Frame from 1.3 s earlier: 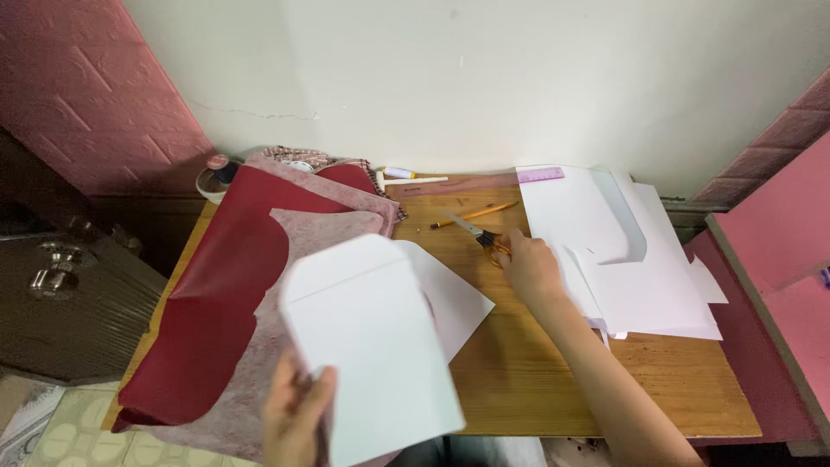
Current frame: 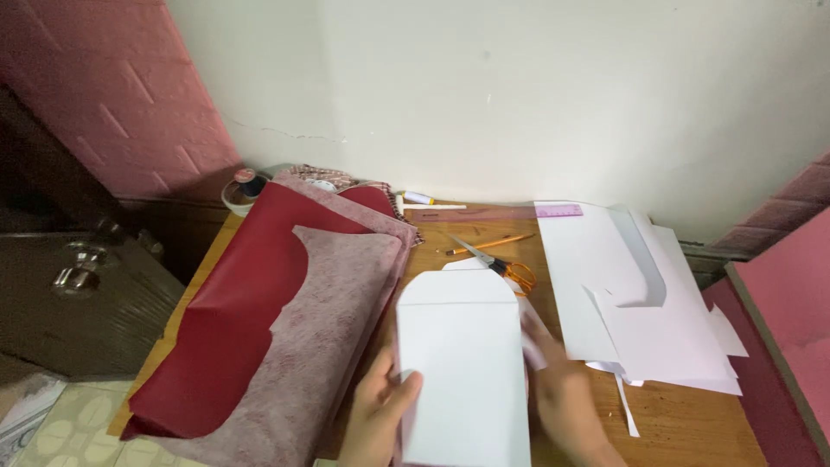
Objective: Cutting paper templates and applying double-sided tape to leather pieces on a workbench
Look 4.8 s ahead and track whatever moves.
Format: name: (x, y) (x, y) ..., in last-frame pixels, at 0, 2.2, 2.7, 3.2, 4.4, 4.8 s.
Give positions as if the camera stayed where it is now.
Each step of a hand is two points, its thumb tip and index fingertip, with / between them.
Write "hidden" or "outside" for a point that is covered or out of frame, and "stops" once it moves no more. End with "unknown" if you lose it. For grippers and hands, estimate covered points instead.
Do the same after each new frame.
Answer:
white paper template with fold line: (462, 376) (451, 347) stops
plain white rounded paper template: (521, 311) (493, 297) stops
white tape roll with red-printed core: (240, 198) (246, 174) (221, 157) (233, 112) (492, 272) (514, 283)
white tape roll: (240, 205) (248, 180) (215, 162) (208, 109) (453, 284) (445, 255)
striped fabric strip: (324, 175) (324, 175) (324, 175) (288, 181) (299, 197) (299, 197)
left hand: (418, 375)/(419, 340) (227, 175)/(223, 188) (192, 151)/(192, 160) (192, 95)/(188, 111) (429, 317)/(451, 288) (423, 279)/(426, 278)

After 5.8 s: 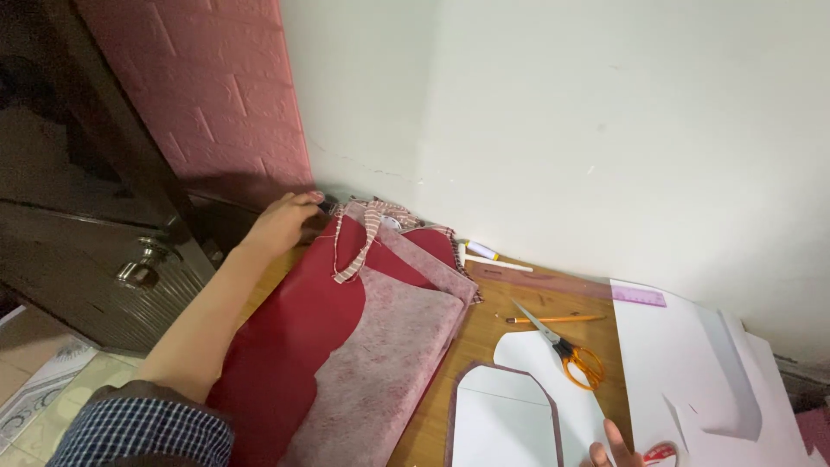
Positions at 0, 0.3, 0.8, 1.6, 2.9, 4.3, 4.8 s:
orange-handled scissors: (563, 348) (563, 348) (563, 348) (563, 348) (563, 348) (563, 348) (580, 374)
white tape roll with red-printed core: (659, 455) outside outside outside outside outside outside
white tape roll: (315, 215) (308, 239) stops
left hand: (295, 225)/(319, 213) (317, 217)/(323, 199) outside outside outside outside (463, 466)/(464, 461)
right hand: (639, 452)/(607, 422) outside outside outside outside (628, 431)/(620, 414) (599, 394)/(599, 381)

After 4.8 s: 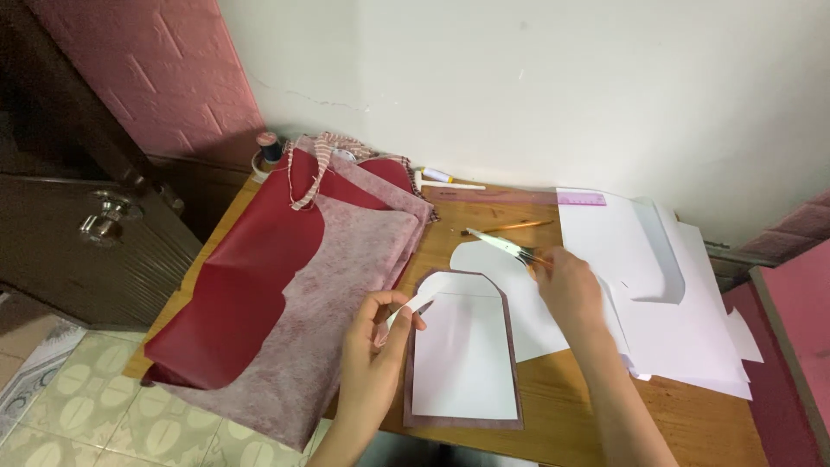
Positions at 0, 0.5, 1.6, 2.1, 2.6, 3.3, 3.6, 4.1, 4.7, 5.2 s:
white paper template with fold line: (462, 348) (462, 348) (462, 348) (462, 348) (462, 348) (462, 348) (462, 348) (472, 336) (488, 357) (488, 361)
cut maroon leather piece: (462, 350) (462, 350) (462, 350) (462, 350) (462, 350) (462, 350) (462, 350) (472, 340) (487, 362) (487, 364)
orange-handled scissors: (524, 254) (561, 376) (547, 329) (532, 346) (540, 346) (590, 301) stops
white tape roll with red-printed core: (399, 317) (433, 300) (435, 291) (326, 283) stops
short strip of white tape: hidden hidden (538, 282) (498, 319) (485, 338) (519, 358) (524, 365) (555, 292) (533, 248) (531, 252)
left hand: (407, 309)/(410, 307) (451, 292)/(457, 291) (446, 308)/(448, 280) (411, 303)/(408, 290) (487, 348)/(500, 342) (490, 398)/(517, 353) (513, 402)/(515, 343) (483, 379)/(470, 327) (496, 340)/(467, 285) (495, 347)/(465, 276)
right hand: (540, 268)/(542, 259) (542, 401)/(539, 376) (520, 360)/(567, 348) (553, 365)/(560, 323) (538, 368)/(559, 318) (542, 366)/(521, 359) (543, 369)/(534, 383) (579, 312)/(566, 316) (532, 310)/(536, 260) (538, 320)/(536, 267)

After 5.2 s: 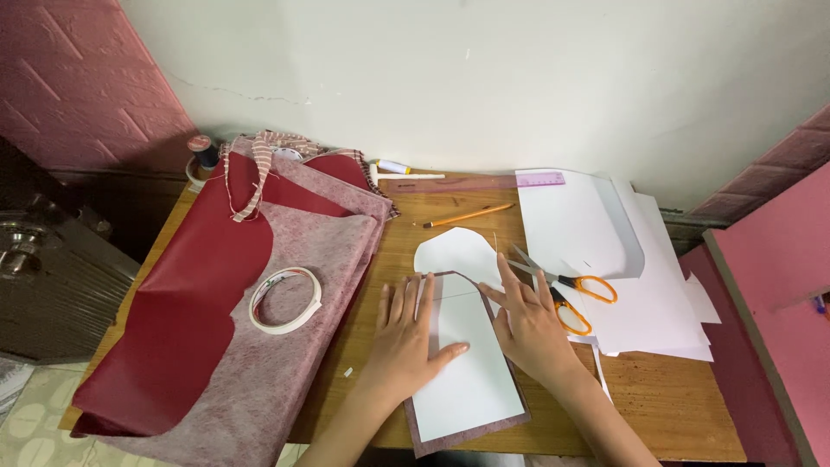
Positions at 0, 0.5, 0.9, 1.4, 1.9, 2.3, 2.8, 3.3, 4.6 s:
short strip of white tape: (495, 243) (497, 244) (499, 245) hidden hidden hidden (423, 279) (418, 284) (417, 284)
left hand: (468, 344)/(431, 274) (471, 358)/(434, 261) (472, 360)/(435, 262) (474, 358)/(433, 265) (433, 427)/(439, 365) (426, 434)/(432, 369) (452, 419)/(440, 357) (439, 340)/(419, 297) (441, 338)/(421, 300)
right hand: (509, 311)/(501, 258) (509, 318)/(500, 258) (497, 315)/(499, 257) (473, 324)/(499, 260) (474, 326)/(499, 263) (480, 293)/(481, 264) (434, 270)/(436, 286) (432, 272)/(433, 287) (421, 275)/(422, 292)

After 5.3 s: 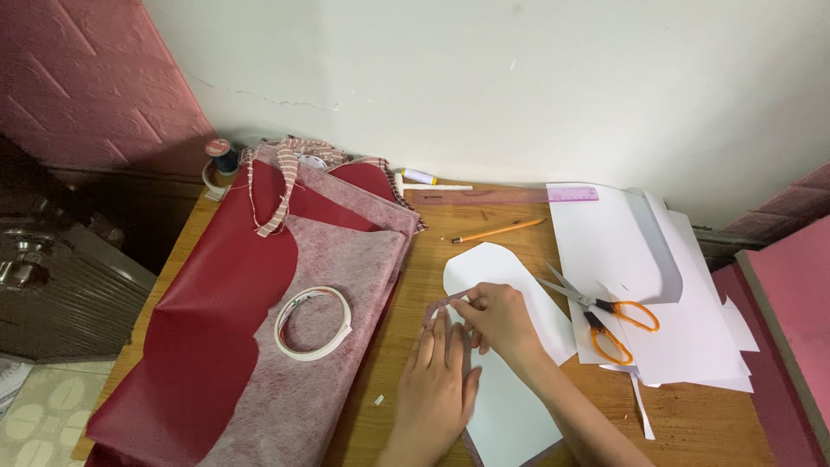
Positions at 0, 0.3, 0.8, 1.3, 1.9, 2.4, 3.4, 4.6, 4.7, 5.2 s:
orange-handled scissors: (595, 309) (595, 309) (595, 309) (595, 309) (595, 309) (595, 309) (595, 309) (602, 307) (614, 305) (542, 402)
white tape roll with red-printed core: (313, 323) (313, 323) (313, 323) (313, 323) (313, 323) (313, 323) (456, 390) (421, 381) (423, 374) (476, 381)
left hand: (479, 370)/(462, 326) (479, 368)/(461, 326) (478, 370)/(460, 322) (478, 368)/(460, 324) (481, 372)/(458, 318) (394, 374)/(378, 322) (485, 455)/(476, 431) (429, 372)/(428, 363) (426, 365)/(427, 356) (491, 364)/(494, 359)
right hand: (454, 301)/(464, 316) (454, 302)/(463, 315) (453, 304)/(464, 307) (454, 304)/(475, 283) (483, 296)/(482, 290) (559, 372)/(545, 359) (532, 450)/(528, 433) (618, 335)/(631, 324) (623, 335)/(635, 332) outside/(543, 430)

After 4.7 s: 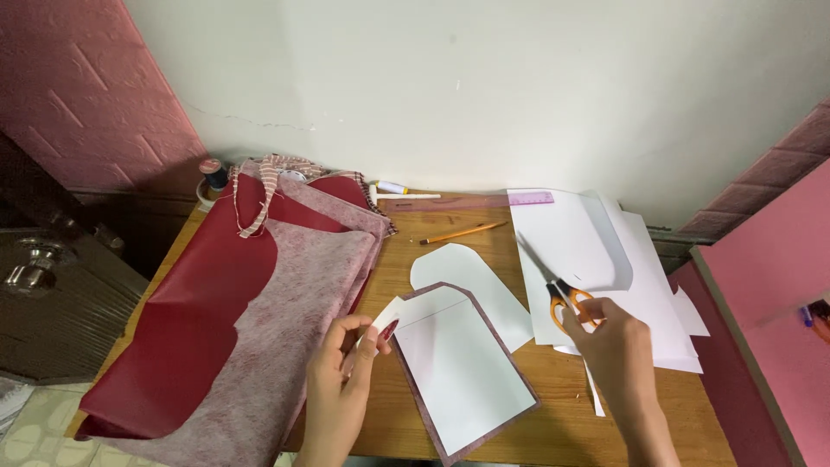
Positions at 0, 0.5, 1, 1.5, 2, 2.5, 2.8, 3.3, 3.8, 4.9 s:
orange-handled scissors: (559, 289) (483, 369) (472, 371) (498, 344) (487, 356) (485, 365) (478, 373) (495, 360) (478, 370) (479, 374)
white tape roll with red-printed core: (371, 340) (406, 334) (411, 341) (315, 262) (295, 306) stops
short strip of white tape: hidden hidden (451, 317) (465, 300) (441, 326) (440, 340) (419, 303) (454, 291) (459, 304) (453, 309)
left hand: (373, 332)/(376, 326) (421, 323)/(427, 320) (430, 330)/(434, 338) (348, 301)/(344, 262) (399, 320)/(394, 321) (435, 346)/(428, 348) (420, 320)/(419, 312) (451, 307)/(444, 276) (457, 318)/(443, 288) (449, 312)/(445, 317)
right hand: (563, 313)/(577, 312) (467, 417)/(485, 396) (463, 402)/(498, 399) (483, 368)/(517, 341) (517, 366)/(509, 334) (499, 373)/(503, 343) (476, 395)/(487, 358) (496, 399)/(465, 389) (463, 407)/(470, 409) (465, 405)/(489, 416)

